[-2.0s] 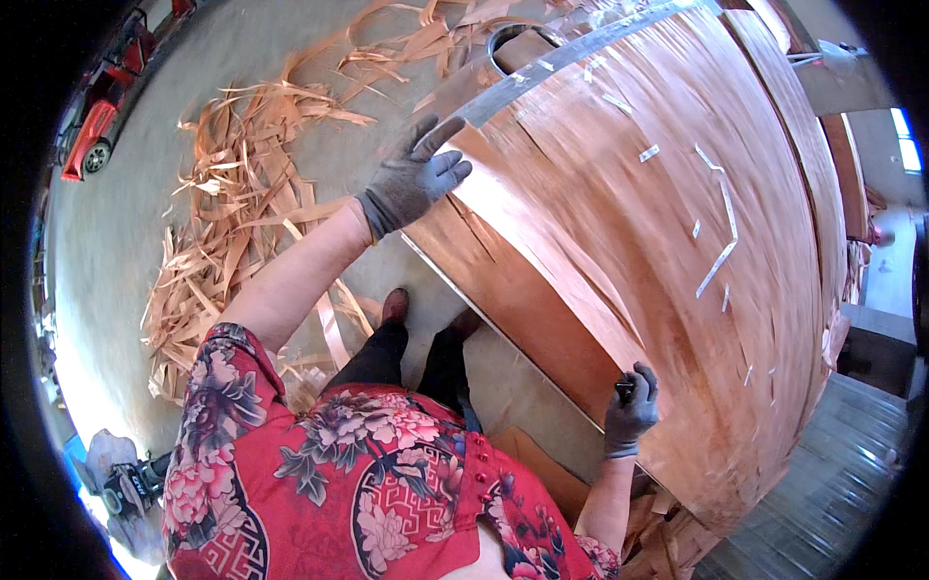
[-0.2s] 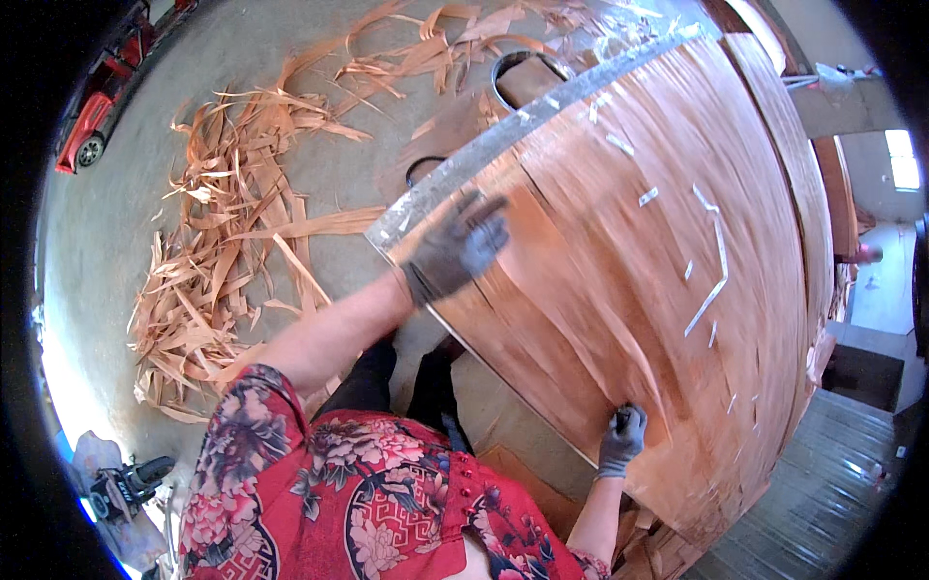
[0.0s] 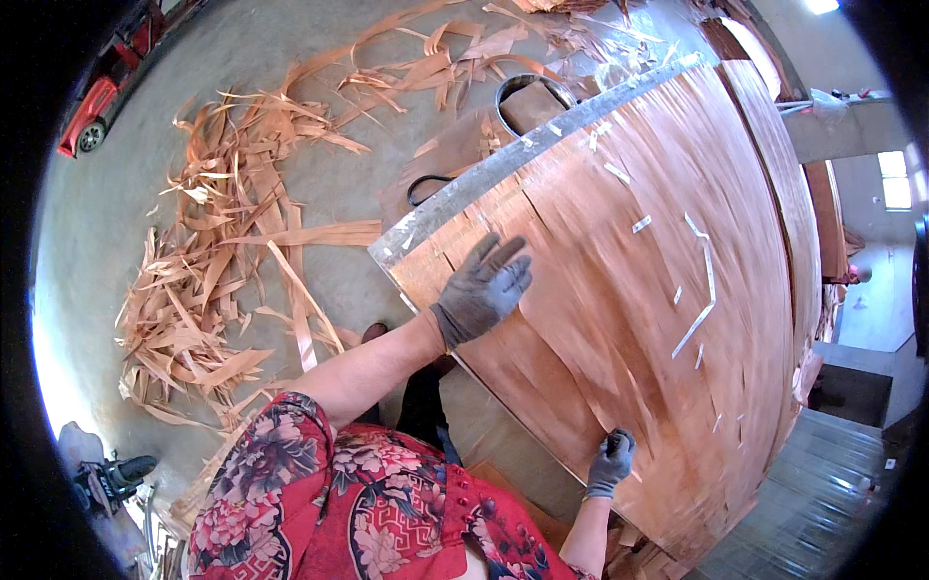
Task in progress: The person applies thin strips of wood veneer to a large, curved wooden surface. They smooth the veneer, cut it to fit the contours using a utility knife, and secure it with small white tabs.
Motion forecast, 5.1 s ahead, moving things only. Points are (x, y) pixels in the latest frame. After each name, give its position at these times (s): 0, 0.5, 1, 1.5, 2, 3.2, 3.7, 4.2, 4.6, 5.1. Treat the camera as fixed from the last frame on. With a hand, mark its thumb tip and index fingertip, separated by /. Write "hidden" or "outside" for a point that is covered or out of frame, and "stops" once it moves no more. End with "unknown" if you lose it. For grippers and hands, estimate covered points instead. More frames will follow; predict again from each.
black utility knife: (613, 442) (602, 432) (605, 424) (534, 280) (522, 272) (468, 247) (508, 291) (568, 339) (611, 350) (542, 260)
left hand: (503, 287)/(519, 272) (466, 246)/(480, 235) (461, 254)/(476, 233) (465, 272)/(469, 230) (464, 226)/(413, 141) (461, 226)/(422, 140) (490, 230)/(467, 164) (492, 244)/(495, 197) (495, 248)/(500, 200) (477, 246)/(461, 190)
right hand: (610, 439)/(613, 436) (598, 428)/(603, 424) (595, 418)/(603, 413) (526, 287)/(533, 279) (515, 282)/(525, 280) (490, 268)/(491, 258) (515, 312)/(520, 305) (547, 339)/(547, 331) (600, 355)/(600, 349) (538, 230)/(532, 237)

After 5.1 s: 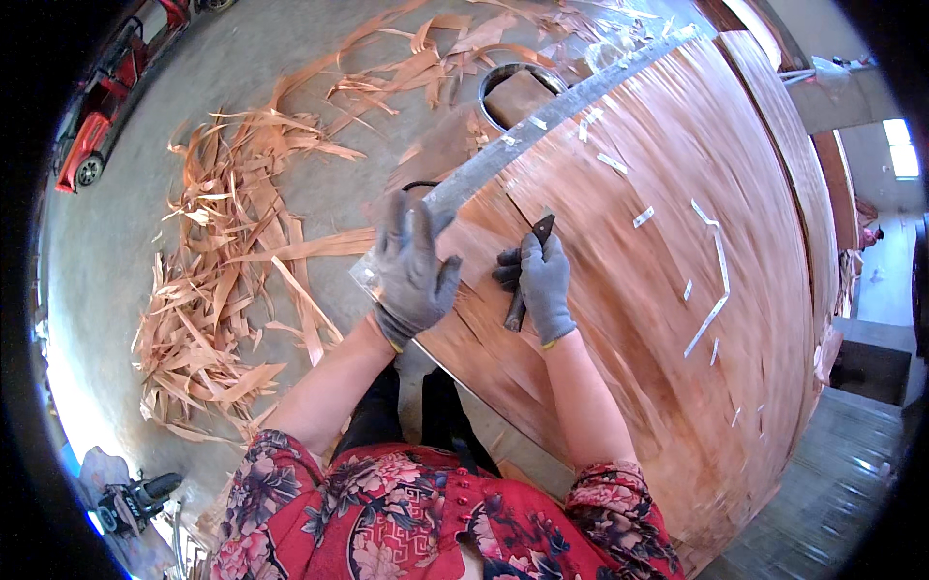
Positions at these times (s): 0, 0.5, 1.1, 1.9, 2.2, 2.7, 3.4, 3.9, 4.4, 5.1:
black utility knife: (528, 271) (487, 214) (508, 242) (557, 371) (605, 363) (639, 496) (509, 242) (517, 309) stops
narrow veneer offcut: hidden hidden hidden (566, 330) (566, 330) (631, 480) (585, 495) hidden hidden hidden
left hand: (459, 260)/(432, 204) (476, 272)/(485, 238) (471, 272)/(478, 234) (462, 261)/(472, 226) (461, 257)/(469, 221) (465, 261)/(471, 223) (461, 265)/(466, 225) (511, 238)/(537, 211) (691, 295)/(725, 290) (693, 285)/(717, 281)
right hand: (526, 235)/(521, 242) (501, 231)/(509, 227) (518, 260)/(530, 260) (557, 385)/(564, 384) (589, 365)/(606, 354) (630, 501)/(636, 502) (507, 258)/(526, 243) (713, 301)/(713, 306) (707, 293)/(707, 297) (706, 292)/(704, 296)

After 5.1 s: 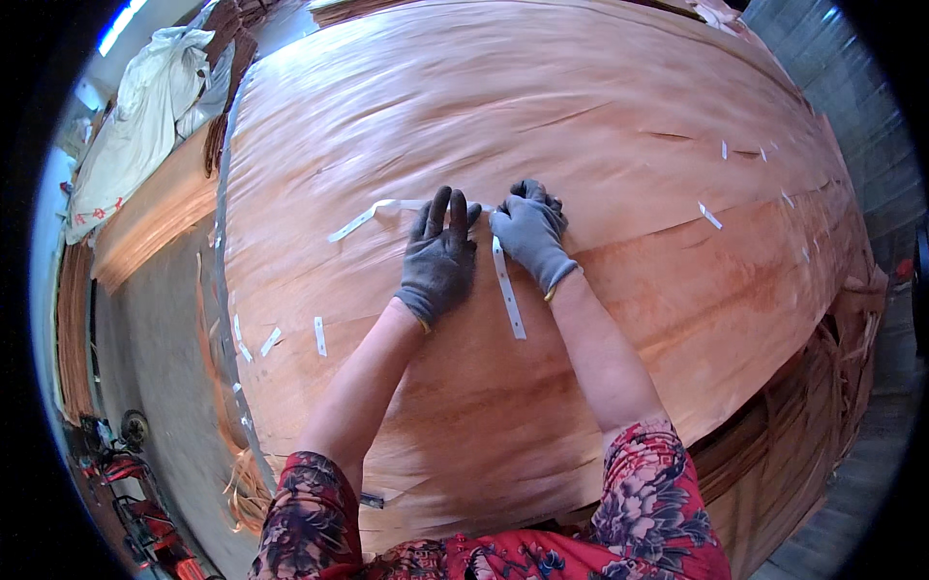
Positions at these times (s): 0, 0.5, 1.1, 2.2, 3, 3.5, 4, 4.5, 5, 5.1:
white perforated tape strip: (507, 287) (507, 289) (510, 297) (591, 461) (393, 563) (392, 519) (402, 512) (462, 532) (347, 544) (323, 538)
left hand: (465, 245)/(475, 205) (475, 243)/(485, 199) (481, 241)/(488, 204) (459, 257)/(452, 216) (386, 561)/(381, 544) (378, 509)/(349, 489) (403, 513)/(410, 485) (374, 493)/(387, 484) (261, 446)/(209, 433) (242, 458)/(193, 453)
right hand: (494, 216)/(505, 214) (497, 218)/(506, 215) (494, 226)/(499, 211) (608, 401)/(616, 354) (409, 557)/(410, 558) (400, 484)/(401, 495) (421, 505)/(428, 516) (477, 515)/(479, 520) (365, 538)/(363, 529) (339, 527)/(336, 517)

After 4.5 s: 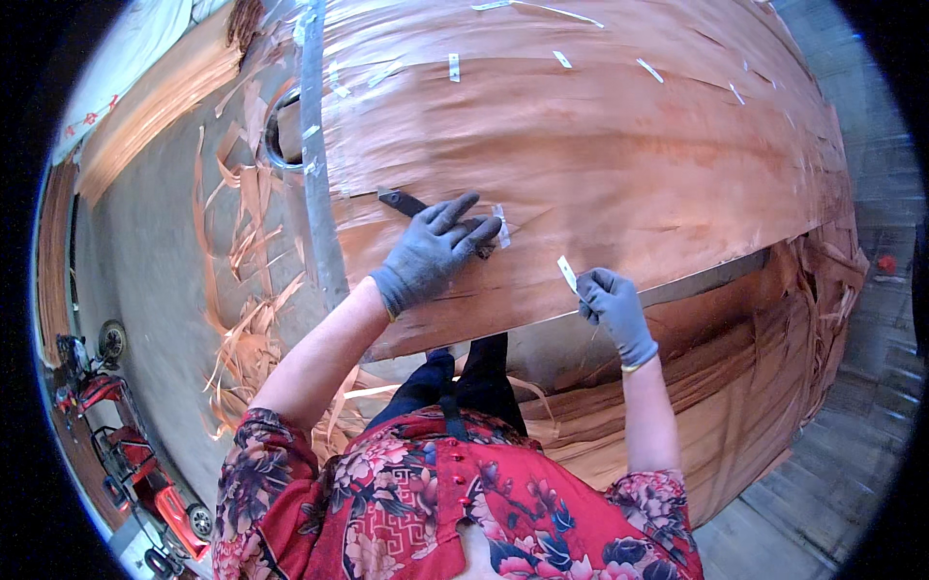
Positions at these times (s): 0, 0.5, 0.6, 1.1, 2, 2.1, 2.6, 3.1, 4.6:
white perforated tape strip: (576, 287) (448, 300) (414, 295) (349, 259) (362, 266) stops
left hand: (467, 253)/(496, 227) (343, 178)/(294, 131) (297, 212)/(240, 181) (329, 255)/(297, 216) (375, 263)/(351, 211) (376, 266)/(353, 213) (371, 275)/(353, 219) (378, 282)/(351, 217) (385, 308)/(358, 221)
right hand: (580, 279)/(578, 291) (464, 299)/(455, 296) (428, 288)/(418, 284) (371, 238)/(366, 242) (380, 293)/(383, 313) (380, 293)/(385, 314) (382, 294)/(384, 314) (396, 333)/(407, 352) (600, 381)/(613, 373)

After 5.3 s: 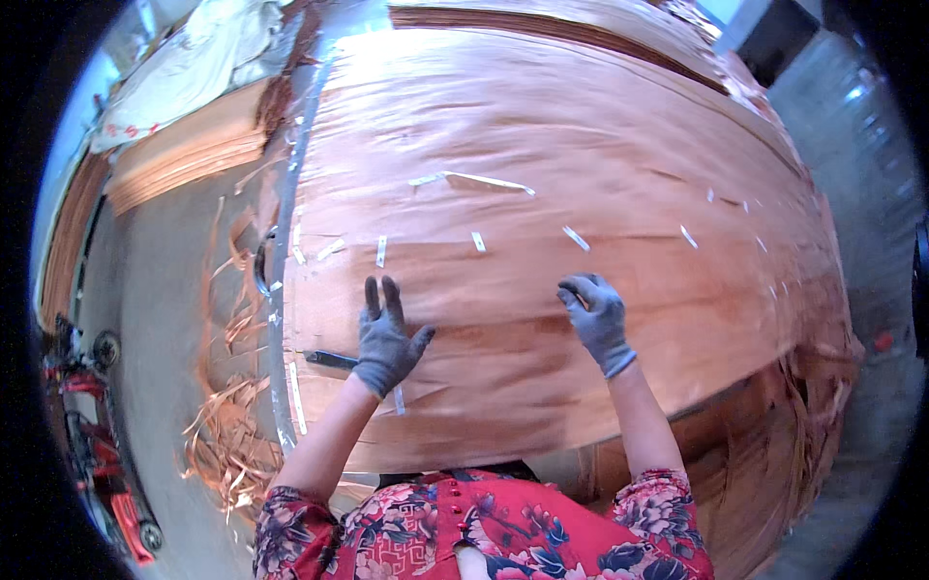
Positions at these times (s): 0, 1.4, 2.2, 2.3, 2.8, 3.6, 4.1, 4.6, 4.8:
long white perforated tape strip: (470, 178) (487, 182) (620, 287) (561, 341) (460, 479) (416, 429) (385, 437) stops
left hand: (420, 329)/(381, 277) (418, 274)/(397, 239) (438, 279)/(396, 237) (470, 339)/(422, 278) (388, 490)/(362, 449) (335, 442)/(282, 418) (322, 449)/(266, 420) (318, 446)/(265, 421) (315, 440)/(265, 405)
right hand: (562, 293)/(566, 288) (495, 121)/(485, 118) (620, 253)/(631, 213) (561, 334)/(573, 284) (428, 498)/(429, 499) (397, 454)/(413, 427) (375, 467)/(379, 434) stops

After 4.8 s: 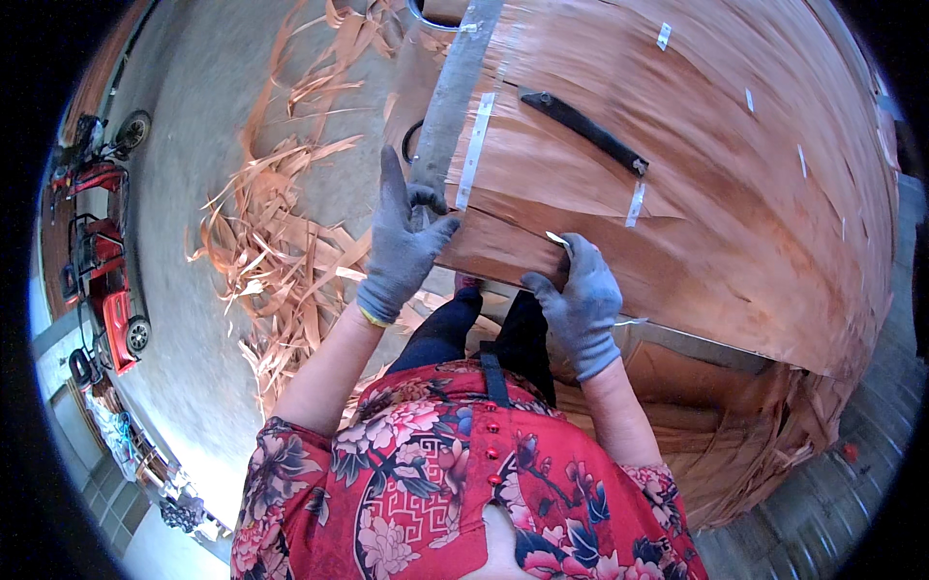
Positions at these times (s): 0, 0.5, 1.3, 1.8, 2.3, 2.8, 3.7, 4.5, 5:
long white perforated tape strip: (563, 244) (574, 250) (583, 255) (564, 245) (590, 236) (543, 235) (535, 228) (552, 251) (620, 154)
left hand: (448, 222)/(384, 150) (442, 216)/(389, 154) (449, 204)/(445, 139) (458, 197)/(478, 183) (463, 196)/(478, 187) (462, 197)/(475, 187) (518, 279)/(515, 228) (552, 281)/(538, 221) (530, 284)/(534, 231)
right hand: (529, 279)/(567, 241) (536, 280)/(574, 246) (548, 281)/(583, 252) (564, 252)/(571, 246) (589, 243)/(590, 257) (545, 236)/(564, 240) (546, 225)/(564, 234) (555, 258)/(555, 277) (608, 178)/(611, 170)

